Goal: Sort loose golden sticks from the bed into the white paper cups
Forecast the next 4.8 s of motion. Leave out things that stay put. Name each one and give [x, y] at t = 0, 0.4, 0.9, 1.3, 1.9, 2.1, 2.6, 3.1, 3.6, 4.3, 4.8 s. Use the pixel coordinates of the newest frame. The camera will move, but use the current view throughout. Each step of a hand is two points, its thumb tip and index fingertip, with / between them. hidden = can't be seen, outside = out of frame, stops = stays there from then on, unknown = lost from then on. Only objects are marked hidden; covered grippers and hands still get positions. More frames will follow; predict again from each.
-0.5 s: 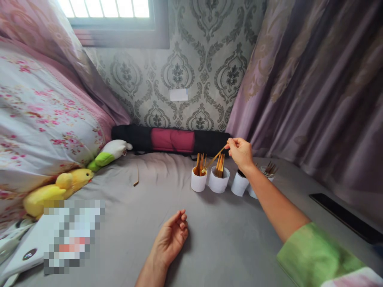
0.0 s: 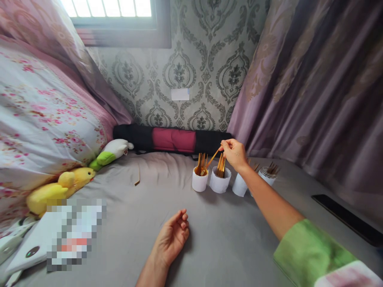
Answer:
golden stick: [212, 158] [209, 163] [206, 165] [205, 165] [203, 165] [203, 164] [203, 165] [203, 165] hidden hidden hidden
right hand: [222, 141]/[221, 144] [213, 146]/[212, 150] [208, 153]/[208, 157] [208, 156]/[206, 159] [205, 155]/[204, 155] [204, 154]/[203, 155] [203, 154]/[203, 154] [206, 153]/[205, 152] [209, 152]/[208, 153] [217, 153]/[214, 155] [221, 157]/[218, 161]

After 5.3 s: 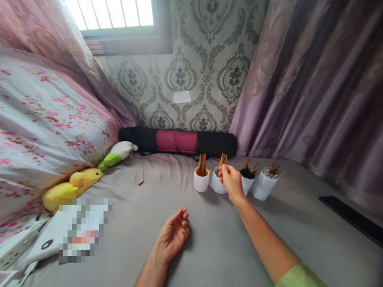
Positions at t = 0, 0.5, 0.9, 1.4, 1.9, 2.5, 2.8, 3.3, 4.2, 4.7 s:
left hand: [183, 212]/[184, 211] [182, 212]/[184, 211] [182, 212]/[184, 212] [183, 215]/[184, 211] [184, 214]/[183, 209] [182, 210]/[181, 205] [177, 202]/[177, 197] [165, 190]/[165, 187] unknown
right hand: [223, 164]/[219, 170] [217, 175]/[214, 181] [208, 185]/[205, 192] [204, 193]/[200, 201] [201, 197]/[197, 204] stops

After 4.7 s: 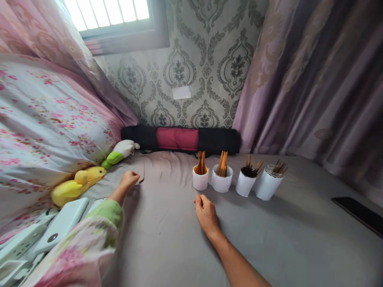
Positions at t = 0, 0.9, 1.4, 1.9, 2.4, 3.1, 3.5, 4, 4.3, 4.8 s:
golden stick: [144, 174] [144, 172] [144, 172] [144, 172] [144, 172] [146, 171] [148, 171] [149, 172] [150, 173] [154, 179]

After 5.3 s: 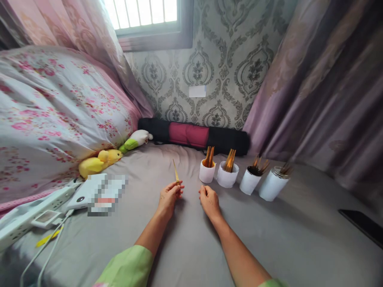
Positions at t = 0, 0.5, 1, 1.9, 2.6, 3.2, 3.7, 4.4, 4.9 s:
golden stick: [177, 174] [185, 183] [191, 182] [203, 189] [204, 190] [204, 190] [204, 188] [206, 187] [208, 189]
left hand: [182, 186]/[182, 182] [190, 197]/[191, 191] [195, 202]/[197, 196] [203, 213]/[208, 206] [204, 215]/[209, 209] [204, 214]/[207, 210] [200, 210]/[201, 204] stops
right hand: [203, 187]/[199, 193] [201, 186]/[198, 192] [203, 184]/[199, 189] [206, 179]/[203, 188] [201, 185]/[201, 191] [202, 185]/[200, 190] [202, 185]/[199, 188] [205, 184]/[202, 188] [211, 179]/[208, 183]

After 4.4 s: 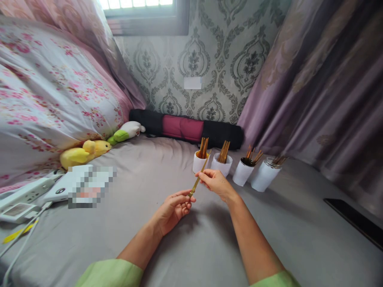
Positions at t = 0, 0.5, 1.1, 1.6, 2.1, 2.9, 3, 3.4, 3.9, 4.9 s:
golden stick: [199, 176] [201, 178] [205, 180] [206, 178] [210, 168] [225, 137] [224, 137] [216, 139] [206, 145] [205, 149]
left hand: [190, 199]/[192, 191] [192, 200]/[193, 193] [192, 202]/[194, 195] [190, 197]/[191, 192] [182, 189]/[185, 189] [179, 185]/[182, 186] stops
right hand: [198, 173]/[195, 177] [204, 167]/[201, 173] [219, 159]/[214, 163] [223, 159]/[221, 163] [232, 149]/[231, 155] [246, 117]/[242, 124] [245, 116]/[241, 123] [228, 119]/[225, 124] [212, 128]/[210, 133] [207, 136]/[204, 137]

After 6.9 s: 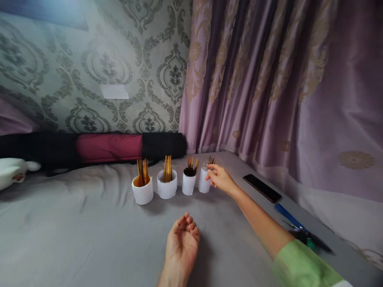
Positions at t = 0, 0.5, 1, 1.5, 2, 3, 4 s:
tall white paper cup of sticks: [205, 179] [205, 176] [206, 164] [205, 157] [203, 155] [202, 154] [201, 153]
left hand: [186, 219]/[185, 217] [183, 217]/[184, 213] [181, 214]/[184, 210] [182, 211]/[185, 208] [182, 210]/[185, 208] [182, 209]/[185, 208] [180, 210]/[182, 208]
right hand: [208, 171]/[206, 167] [209, 165]/[211, 169] [210, 153]/[211, 158] [206, 147]/[207, 151] [204, 145]/[205, 149] [202, 144]/[202, 148] [209, 165]/[207, 166]

